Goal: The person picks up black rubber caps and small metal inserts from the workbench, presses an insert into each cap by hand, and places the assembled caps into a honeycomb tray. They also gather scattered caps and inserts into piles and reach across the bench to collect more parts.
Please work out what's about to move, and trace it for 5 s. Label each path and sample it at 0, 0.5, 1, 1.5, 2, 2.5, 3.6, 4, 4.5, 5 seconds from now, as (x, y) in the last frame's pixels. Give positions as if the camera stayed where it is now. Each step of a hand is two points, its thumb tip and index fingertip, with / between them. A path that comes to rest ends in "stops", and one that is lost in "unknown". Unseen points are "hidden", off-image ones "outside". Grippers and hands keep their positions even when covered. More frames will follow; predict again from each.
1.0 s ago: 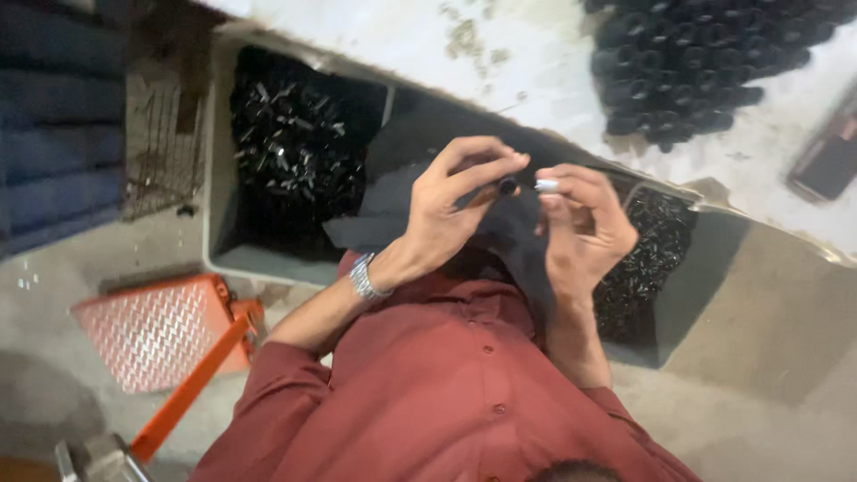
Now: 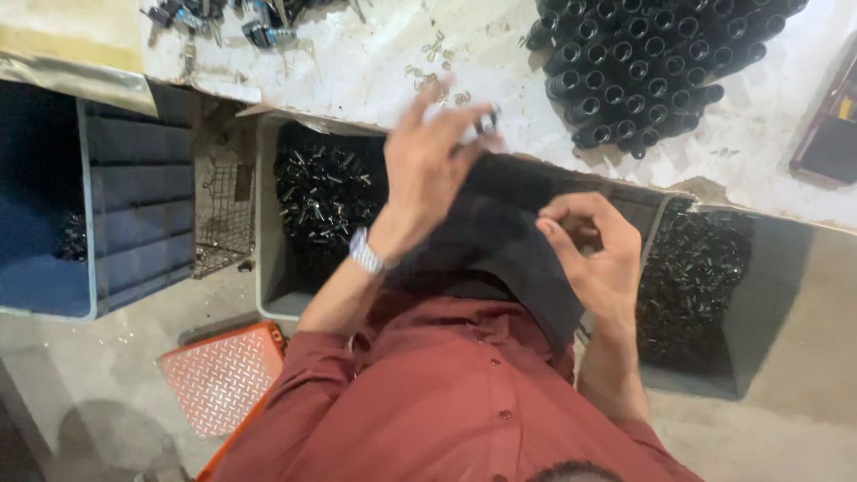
black rubber cap: (486, 123) (500, 78) (500, 78) (500, 78) (500, 78) (500, 78) (500, 78) (505, 72) (501, 181) hidden
small grey-blue metal insert: hidden hidden hidden hidden hidden (385, 200) (503, 222) (577, 195) (531, 198) (503, 221)
left hand: (497, 134)/(488, 103) (379, 283)/(375, 239) (330, 347)/(345, 340) (362, 161)/(357, 171) (357, 181)/(352, 177) (373, 192)/(391, 194) (498, 244)/(484, 219) (512, 91)/(501, 63) (494, 201)/(499, 188) (475, 226)/(506, 203)
right hand: (539, 226)/(559, 215) (536, 325)/(535, 297) (641, 341)/(631, 335) (628, 277)/(623, 263) (572, 249)/(562, 233) (488, 155)/(479, 144) (512, 225)/(514, 203) (588, 191)/(575, 185) (544, 208)/(543, 200) (499, 216)/(517, 225)

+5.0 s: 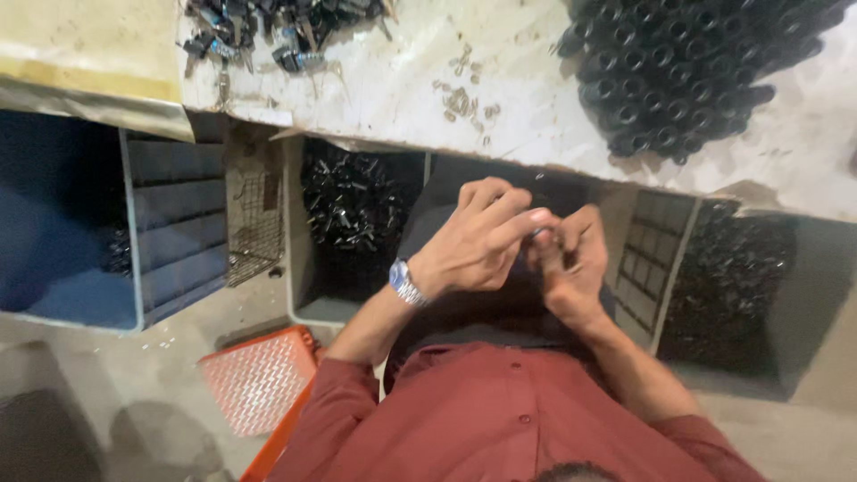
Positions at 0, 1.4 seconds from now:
small grey-blue metal insert: (540, 233) (502, 159)
left hand: (511, 239)/(543, 216) (501, 170)/(487, 157)
right hand: (535, 227)/(554, 236) (544, 157)/(549, 139)

